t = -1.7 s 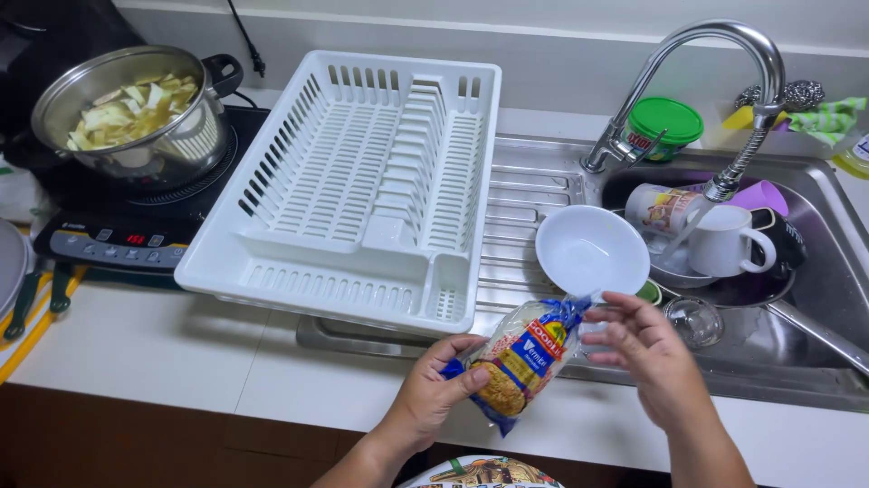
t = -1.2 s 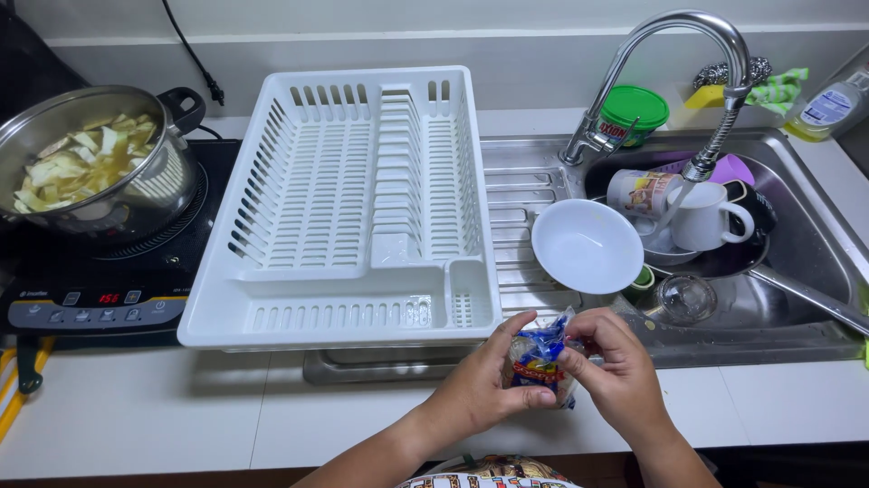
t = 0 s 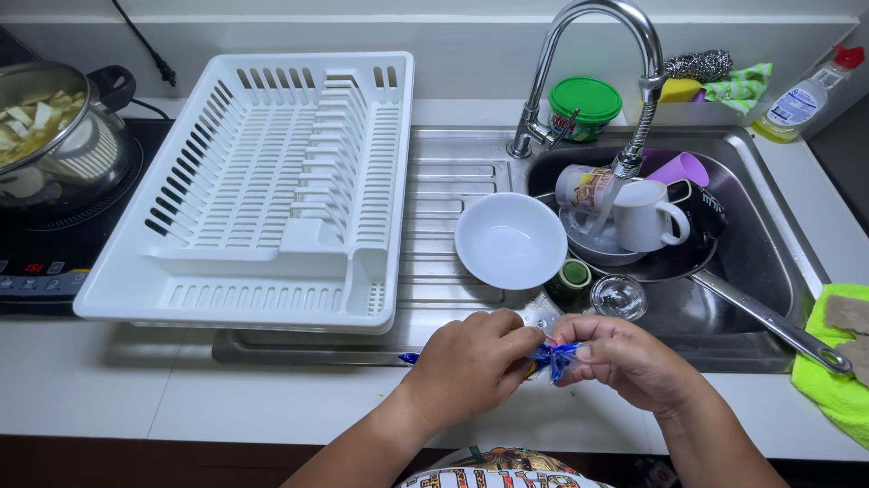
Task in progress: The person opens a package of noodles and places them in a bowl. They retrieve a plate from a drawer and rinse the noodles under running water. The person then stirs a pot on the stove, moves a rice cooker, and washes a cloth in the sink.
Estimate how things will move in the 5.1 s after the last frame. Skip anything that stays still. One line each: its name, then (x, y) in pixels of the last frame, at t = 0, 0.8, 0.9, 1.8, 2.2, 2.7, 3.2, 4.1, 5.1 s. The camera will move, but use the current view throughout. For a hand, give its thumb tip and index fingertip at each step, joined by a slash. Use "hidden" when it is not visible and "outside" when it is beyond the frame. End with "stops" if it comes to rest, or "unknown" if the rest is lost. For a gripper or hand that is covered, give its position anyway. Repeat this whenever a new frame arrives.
blue noodle package: (546, 357) (548, 356) (546, 359) (448, 337) (481, 327) (476, 331) (492, 301) (495, 353) (461, 350)
bundle of white noodles: hidden hidden hidden hidden hidden hidden hidden (547, 314) (611, 288)
thin red string: hidden hidden hidden (533, 381) (501, 405) stops
left hand: (528, 368)/(537, 342) (523, 372)/(519, 351) (516, 378)/(511, 358) (416, 306)/(411, 290) (440, 299)/(441, 285) (427, 273)/(437, 275) (523, 369)/(496, 293) (473, 373)/(476, 355) (446, 362)/(432, 316)
right hand: (581, 348)/(555, 344) (592, 368)/(605, 361) (582, 373)/(604, 366) (530, 359)/(539, 357) (510, 385)/(508, 310) (515, 383)/(510, 336) (538, 332)/(526, 320) (550, 327)/(542, 292) (671, 277)/(648, 272)

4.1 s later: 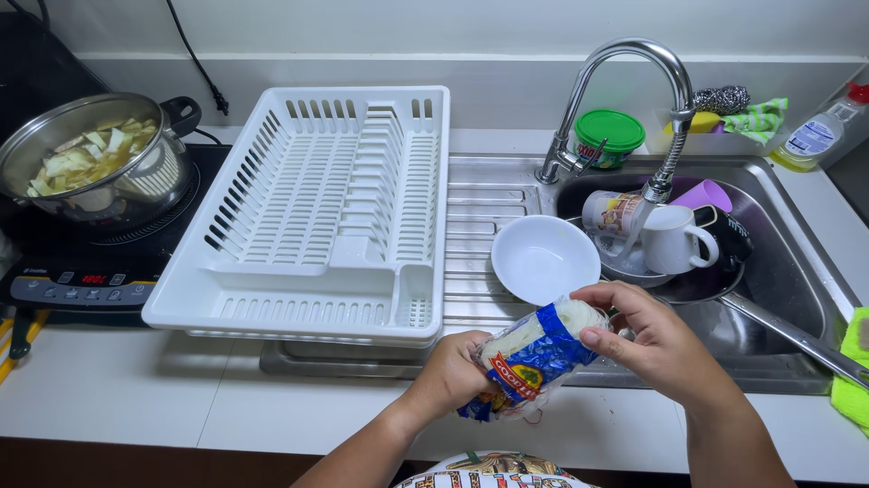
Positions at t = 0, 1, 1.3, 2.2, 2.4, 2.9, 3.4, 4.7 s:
blue noodle package: (527, 361) (492, 358) (505, 347) (499, 370) (499, 370) (495, 365) (548, 337) (548, 337)
bundle of white noodles: (577, 323) (640, 299) (622, 270) (558, 260) (555, 255) (553, 275) stops
wooden drawer with white front: hidden hidden hidden hidden hidden (284, 411) (284, 411) (262, 470)
left hand: (507, 378)/(509, 362) (480, 368)/(463, 325) (496, 381)/(464, 298) (560, 274)/(536, 253) (553, 286)/(527, 240) (410, 429)/(417, 407) (259, 455)/(280, 448) outside
right hand: (584, 332)/(574, 299) (698, 288)/(674, 283) (677, 256)/(658, 248) (560, 261)/(584, 230) (561, 258)/(587, 220) (508, 379)/(513, 371) outside outside

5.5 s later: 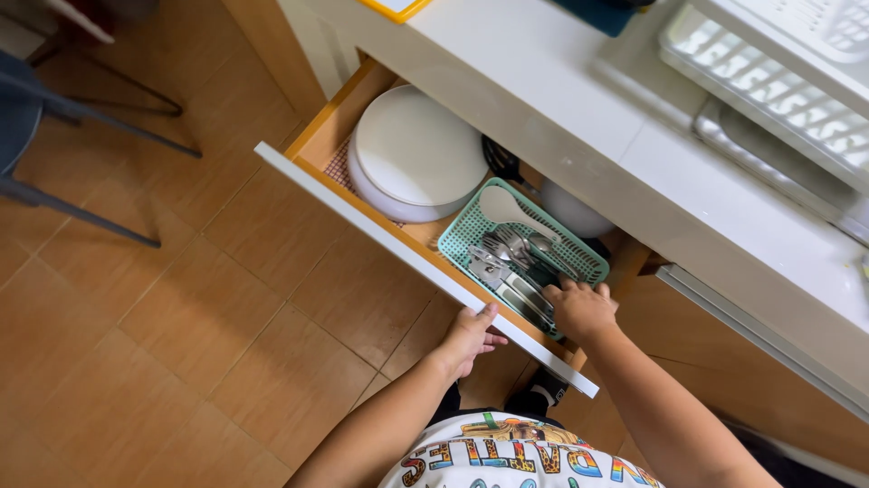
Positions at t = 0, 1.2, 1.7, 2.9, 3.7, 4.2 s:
wooden drawer with white front: (441, 230) (434, 231) (431, 239) (476, 180) (440, 232) (447, 221)
left hand: (495, 303)/(496, 311) (485, 308)/(488, 317) (486, 314)/(488, 322) (555, 222)/(556, 229) (498, 304)/(494, 309) (501, 299)/(499, 307)
right hand: (567, 305)/(545, 296) (540, 303)/(548, 286) (552, 269)/(584, 232) (821, 397)/(799, 371) (610, 297)/(596, 284) (584, 308)/(577, 294)

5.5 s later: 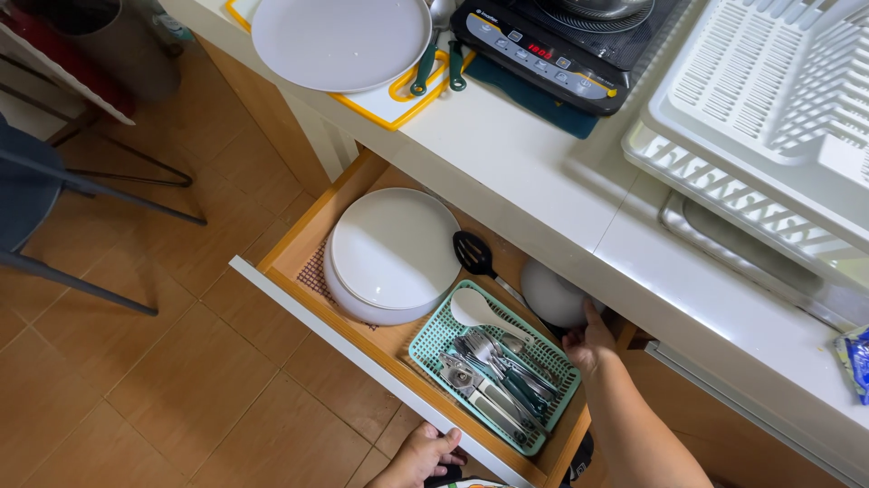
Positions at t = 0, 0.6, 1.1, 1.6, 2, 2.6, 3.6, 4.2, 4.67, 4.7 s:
large gray bowl: (554, 291) (524, 316) (576, 340) (534, 309) (508, 313) (575, 310) outside outside outside outside
wooden drawer with white front: (414, 323) (410, 324) (398, 310) (362, 337) (335, 343) (404, 289) (473, 272) hidden hidden hidden
left hand: (459, 429)/(459, 424) (462, 419)/(462, 421) (463, 386)/(465, 390) (437, 430)/(437, 424) (421, 434)/(423, 424) (475, 360)/(471, 361) (581, 357)/(560, 358) outside outside outside
right hand: (588, 296)/(579, 308) (580, 321)/(559, 329) (636, 362)/(624, 353) (587, 319)/(583, 325) (548, 322)/(554, 322) (597, 392)/(612, 376) outside outside outside outside

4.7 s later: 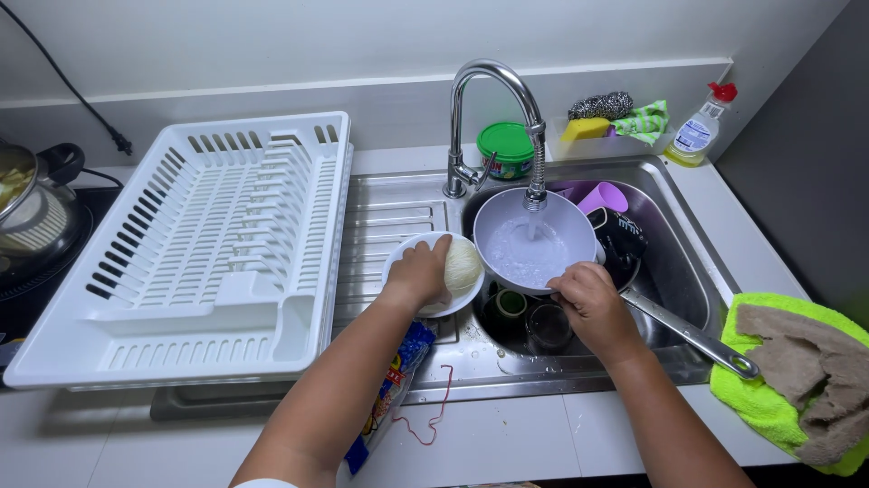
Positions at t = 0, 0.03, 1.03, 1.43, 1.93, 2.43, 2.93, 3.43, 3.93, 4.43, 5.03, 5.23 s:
bundle of white noodles: (458, 266) (458, 265) (550, 269) (544, 264) (530, 269) (531, 274) (528, 275) (529, 265) (547, 264) stops
large gray bowl: (534, 240) (533, 239) (539, 246) (530, 252) (530, 257) (532, 256) (533, 258) (534, 255) (532, 257) (532, 260) (537, 261) (540, 261)
left hand: (447, 305)/(446, 237) (446, 303)/(446, 237) (524, 283)/(547, 244) (554, 286)/(525, 234) (538, 270)/(522, 252) (547, 267)/(525, 233) (541, 260)/(532, 217) (502, 227)/(511, 214) (524, 294)/(530, 254) (541, 257)/(534, 232) (550, 274)/(543, 239) (544, 256)/(543, 249)
right hand: (555, 298)/(550, 286) (555, 298)/(550, 286) (564, 306)/(561, 296) (561, 308)/(558, 299) (562, 311)/(558, 303) (560, 309)/(558, 304) (562, 311)/(559, 307) (564, 308)/(560, 301) (562, 310)/(558, 304) (562, 312)/(558, 306) (566, 314)/(561, 308) (570, 315)/(565, 308)

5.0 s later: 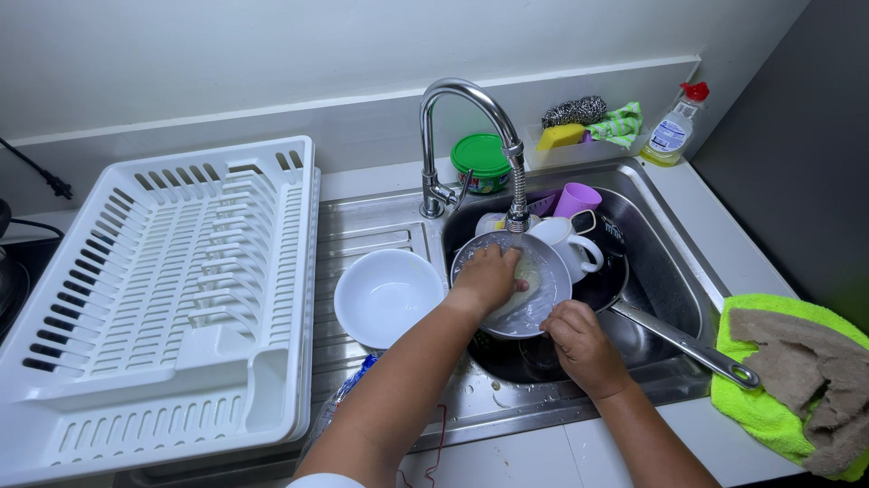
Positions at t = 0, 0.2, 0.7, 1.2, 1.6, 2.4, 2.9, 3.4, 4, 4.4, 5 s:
blue noodle package: (342, 393) (342, 393) (342, 393) (342, 393) (342, 393) (342, 393) (342, 393) (342, 393) (342, 418) (362, 439) outside
bundle of white noodles: (519, 285) (520, 284) (503, 292) (513, 315) (465, 357) (422, 352) stops
white bowl: (388, 298) (388, 298) (402, 302) (407, 281) (431, 244) (512, 273) (555, 279) (556, 300) (516, 295) (506, 297) (506, 297)
large gray bowl: (512, 283) (515, 284) (512, 288) (518, 314) (469, 356) (410, 353) stops
left hand: (528, 289)/(518, 252) (520, 271)/(518, 263) (403, 255)/(396, 237) (355, 257)/(360, 245) (386, 241)/(392, 236) (462, 252)/(472, 247) (509, 263)/(521, 239) (477, 284)/(482, 258) (375, 466)/(361, 404) outside/(358, 421) outside/(378, 457)
right hand: (547, 332)/(542, 328) (551, 333)/(545, 327) (552, 336)/(545, 328) (567, 368)/(558, 358) (531, 403)/(517, 396) (544, 322)/(579, 290) (582, 297)/(579, 263) (606, 295)/(606, 257) (548, 292)/(567, 273) (549, 295)/(572, 264) (458, 450)/(458, 439)

